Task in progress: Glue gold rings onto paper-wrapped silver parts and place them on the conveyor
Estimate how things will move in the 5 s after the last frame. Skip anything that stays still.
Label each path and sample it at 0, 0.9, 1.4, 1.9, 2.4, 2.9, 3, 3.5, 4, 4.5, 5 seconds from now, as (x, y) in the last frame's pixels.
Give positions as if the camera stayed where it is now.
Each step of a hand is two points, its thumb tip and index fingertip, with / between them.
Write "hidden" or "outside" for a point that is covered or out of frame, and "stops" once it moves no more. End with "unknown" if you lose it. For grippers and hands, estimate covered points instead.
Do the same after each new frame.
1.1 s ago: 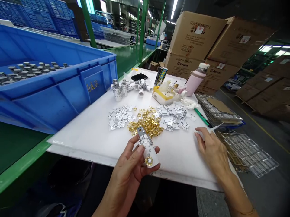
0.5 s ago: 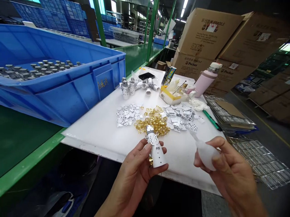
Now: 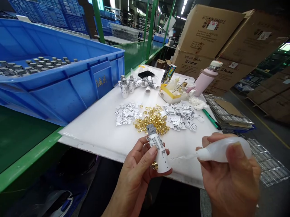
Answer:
translucent glue bottle: (222, 151) (224, 157) (231, 161) (229, 164) (234, 168) (232, 171) (232, 171) (240, 170) (231, 167) (228, 165) (232, 170)
right hand: (231, 142)/(212, 142) (222, 148)/(210, 147) (230, 151)/(219, 149) (226, 155)/(215, 152) (233, 159)/(220, 155) (228, 162)/(216, 157) (227, 164)/(216, 157) (243, 165)/(227, 157) (228, 157)/(216, 154) (228, 156)/(215, 154) (230, 160)/(218, 156)

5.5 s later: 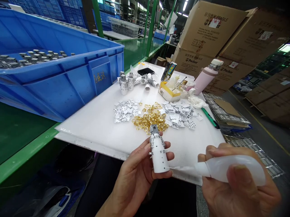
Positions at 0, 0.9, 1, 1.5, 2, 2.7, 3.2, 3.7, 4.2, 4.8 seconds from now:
white and grey cylindrical part: (159, 151) (159, 151) (159, 151) (155, 150) (151, 145) (151, 145) (156, 147) (161, 153) (164, 162) (165, 163)
translucent glue bottle: (232, 169) (229, 165) (227, 165) (229, 129) (214, 132) stops
small white dotted plate: hidden hidden hidden hidden hidden (178, 115) (169, 140) (186, 138) (167, 159) (166, 162)
left hand: (153, 144)/(161, 135) (153, 144)/(161, 136) (154, 144)/(161, 135) (149, 144)/(156, 135) (150, 141)/(148, 130) (150, 143)/(147, 131) (151, 142)/(157, 134) (159, 146)/(164, 144) (162, 148)/(170, 154) (163, 147)/(166, 157)
right hand: (231, 159)/(216, 156) (231, 157)/(216, 152) (227, 157)/(214, 153) (228, 133)/(220, 131) (221, 134)/(226, 129) (179, 115)/(178, 118) (174, 147)/(169, 139) (186, 146)/(184, 141) (181, 166)/(171, 162) (188, 172)/(169, 166)

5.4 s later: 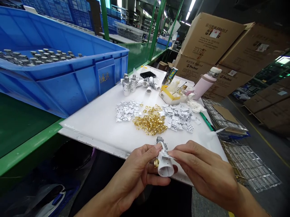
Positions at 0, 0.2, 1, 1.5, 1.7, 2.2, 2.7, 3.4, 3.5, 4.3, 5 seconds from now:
white and grey cylindrical part: (164, 159) (164, 159) (162, 158) (140, 143) (132, 141) (127, 140) (149, 142) (155, 144) (155, 145) (155, 147) (156, 147)
small white dotted plate: (166, 156) (166, 156) (164, 159) (141, 152) (132, 149) (124, 150) (149, 153) (151, 151) hidden hidden hidden
small white dotted plate: hidden hidden hidden hidden hidden (140, 101) (160, 142) (167, 144) (164, 145) (161, 150) (161, 156)
left hand: (162, 144)/(164, 154) (162, 143)/(163, 153) (162, 145)/(165, 150) (141, 147)/(137, 132) (133, 147)/(131, 131) (126, 146)/(129, 130) (152, 149)/(151, 133) (153, 149)/(157, 141) (153, 149)/(157, 143) (153, 151)/(156, 145) (157, 152)/(160, 139)
right hand: (182, 161)/(168, 157) (182, 161)/(169, 156) (182, 173)/(163, 165) (150, 103)/(148, 105) (139, 100)/(141, 100) (139, 101)/(141, 101) (164, 143)/(162, 142) (177, 153)/(173, 147) (175, 155)/(168, 147) (175, 160)/(164, 149) (168, 158)/(166, 156)

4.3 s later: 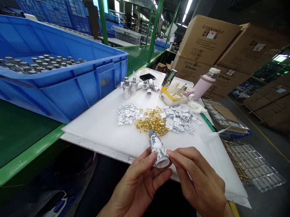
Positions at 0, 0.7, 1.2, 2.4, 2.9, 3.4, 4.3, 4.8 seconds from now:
white and grey cylindrical part: (158, 150) (159, 151) (161, 145) (166, 142) (164, 141) stops
translucent glue bottle: (213, 136) (213, 136) (213, 136) (215, 135) (216, 147) (218, 155) (218, 156) (220, 160)
small white dotted plate: hidden hidden (156, 156) (161, 151) (159, 150) (159, 152) stops
small white dotted plate: (165, 153) (166, 160) (165, 157) (165, 152) (162, 151) (163, 152) stops
left hand: (157, 155)/(159, 148) (161, 156)/(163, 142) (159, 152)/(154, 138) (161, 147)/(160, 152) (159, 150)/(162, 150) (158, 150)/(160, 151) (159, 151)/(160, 152) (159, 149)/(161, 150)
right hand: (179, 163)/(168, 153) (173, 161)/(171, 159) (167, 155)/(164, 142) (212, 137)/(219, 135) (225, 141)/(216, 146) (211, 148)/(205, 146) (211, 148)/(203, 148) (214, 152)/(205, 150)

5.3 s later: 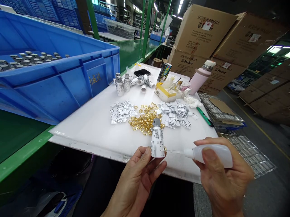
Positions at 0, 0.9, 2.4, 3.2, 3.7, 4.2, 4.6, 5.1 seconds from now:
white and grey cylindrical part: (157, 139) (115, 134) (117, 134) (133, 127) (133, 128) (136, 129) (143, 135) (145, 135)
translucent glue bottle: (212, 155) (204, 134) stops
small white dotted plate: (153, 150) (110, 145) (111, 145) hidden hidden hidden hidden hidden
small white dotted plate: (157, 150) (116, 144) (117, 144) hidden hidden hidden hidden hidden
small white dotted plate: hidden hidden (130, 110) (142, 132) (139, 136) (139, 140) (141, 147) (140, 147)
left hand: (151, 148)/(155, 147) (109, 149)/(111, 144) (109, 147)/(111, 144) (128, 139)/(131, 141) (129, 140)/(132, 142) (131, 140)/(133, 145) (133, 142)/(135, 150) (141, 150)/(138, 150)
right hand: (202, 148)/(196, 145) (213, 136)/(220, 131) (135, 110)/(135, 114) (148, 138)/(143, 136) (146, 141)/(138, 136) (146, 143)/(145, 142) (144, 147)/(146, 131) (145, 151)/(147, 134)

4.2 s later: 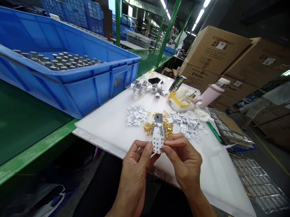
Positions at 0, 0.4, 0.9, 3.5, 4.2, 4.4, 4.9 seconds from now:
white and grey cylindrical part: (158, 134) (164, 140) (166, 141) hidden hidden hidden hidden
small white dotted plate: (160, 145) (161, 151) (160, 151) hidden hidden hidden hidden
left hand: (153, 143)/(154, 148) (155, 146)/(156, 153) (162, 154)/(158, 154) unknown
right hand: (166, 148)/(166, 148) (165, 152)/(165, 137) (165, 156)/(167, 140) (165, 135)/(167, 150) (162, 115)/(163, 116) (164, 111)/(165, 111) (158, 113)/(160, 111)

